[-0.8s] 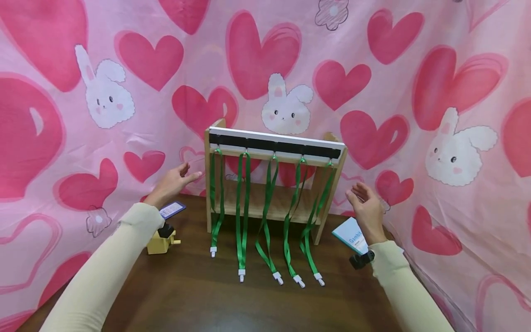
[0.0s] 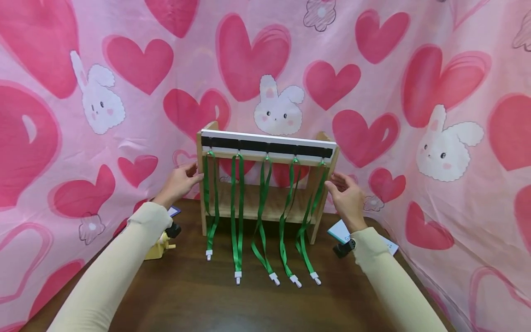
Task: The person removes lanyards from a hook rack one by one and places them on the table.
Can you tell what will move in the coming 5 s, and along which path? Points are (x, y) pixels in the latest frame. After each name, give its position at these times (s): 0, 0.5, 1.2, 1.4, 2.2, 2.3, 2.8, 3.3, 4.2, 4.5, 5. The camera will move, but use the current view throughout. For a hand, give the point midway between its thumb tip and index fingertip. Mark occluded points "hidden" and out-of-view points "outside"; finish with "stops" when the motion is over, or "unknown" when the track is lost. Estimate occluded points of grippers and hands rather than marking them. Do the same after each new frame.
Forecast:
green lanyard with white clip: (307, 218) (307, 218) (306, 216) (306, 216) (309, 217) (309, 217) (310, 217) (319, 219) (341, 235) (345, 241) (345, 252)
right hand: (332, 176) (323, 172) (316, 168) (315, 168) (319, 167) (320, 167) (321, 168) (335, 173) (358, 193) (361, 200) (363, 208)

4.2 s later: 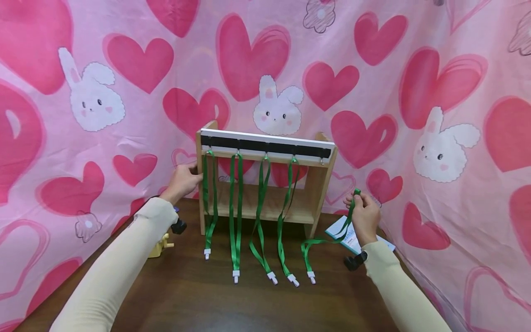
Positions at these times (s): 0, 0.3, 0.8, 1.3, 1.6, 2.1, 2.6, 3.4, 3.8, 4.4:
green lanyard with white clip: (339, 235) (342, 240) (343, 251) (340, 260) (334, 257) (314, 247) (309, 248) (314, 248) stops
right hand: (356, 193) (359, 200) (360, 209) (354, 221) (343, 231) (323, 235) (314, 231) (320, 234) (319, 238) (319, 241)

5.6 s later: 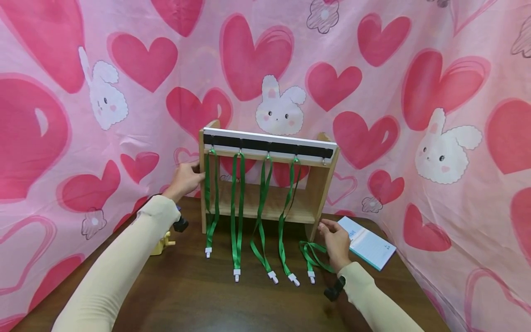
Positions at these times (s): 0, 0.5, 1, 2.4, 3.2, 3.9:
right hand: (322, 224) (330, 195) (327, 177) (290, 164) (291, 164) (295, 165)

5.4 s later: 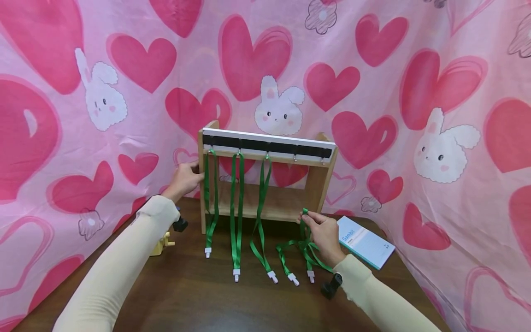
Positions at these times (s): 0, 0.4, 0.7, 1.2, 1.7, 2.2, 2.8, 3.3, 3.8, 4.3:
green lanyard with white clip: (296, 244) (294, 253) (288, 256) stops
right hand: (302, 215) (293, 227) (288, 233) (285, 233) (287, 232) (286, 235) (285, 238) (286, 236) (288, 210) (278, 177)

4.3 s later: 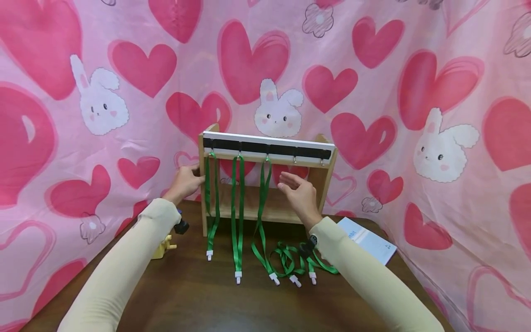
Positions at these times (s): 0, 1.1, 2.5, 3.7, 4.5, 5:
green lanyard with white clip: (260, 219) (255, 219) (256, 222) (267, 244) (262, 254) (259, 255)
right hand: (278, 178) (258, 162) (263, 168) (273, 212) (257, 237) (257, 239)

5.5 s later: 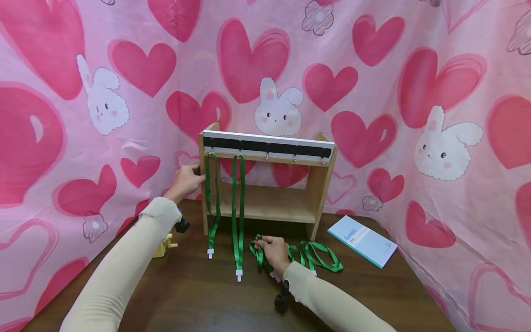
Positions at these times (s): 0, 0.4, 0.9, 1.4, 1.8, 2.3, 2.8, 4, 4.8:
green lanyard with white clip: (238, 217) (238, 217) (238, 217) (238, 217) (238, 217) (238, 217) (236, 217) (232, 223) (234, 240)
right hand: (257, 242) (259, 240) (262, 236) (265, 219) (257, 180) (235, 160) (228, 160) (224, 170) (224, 209)

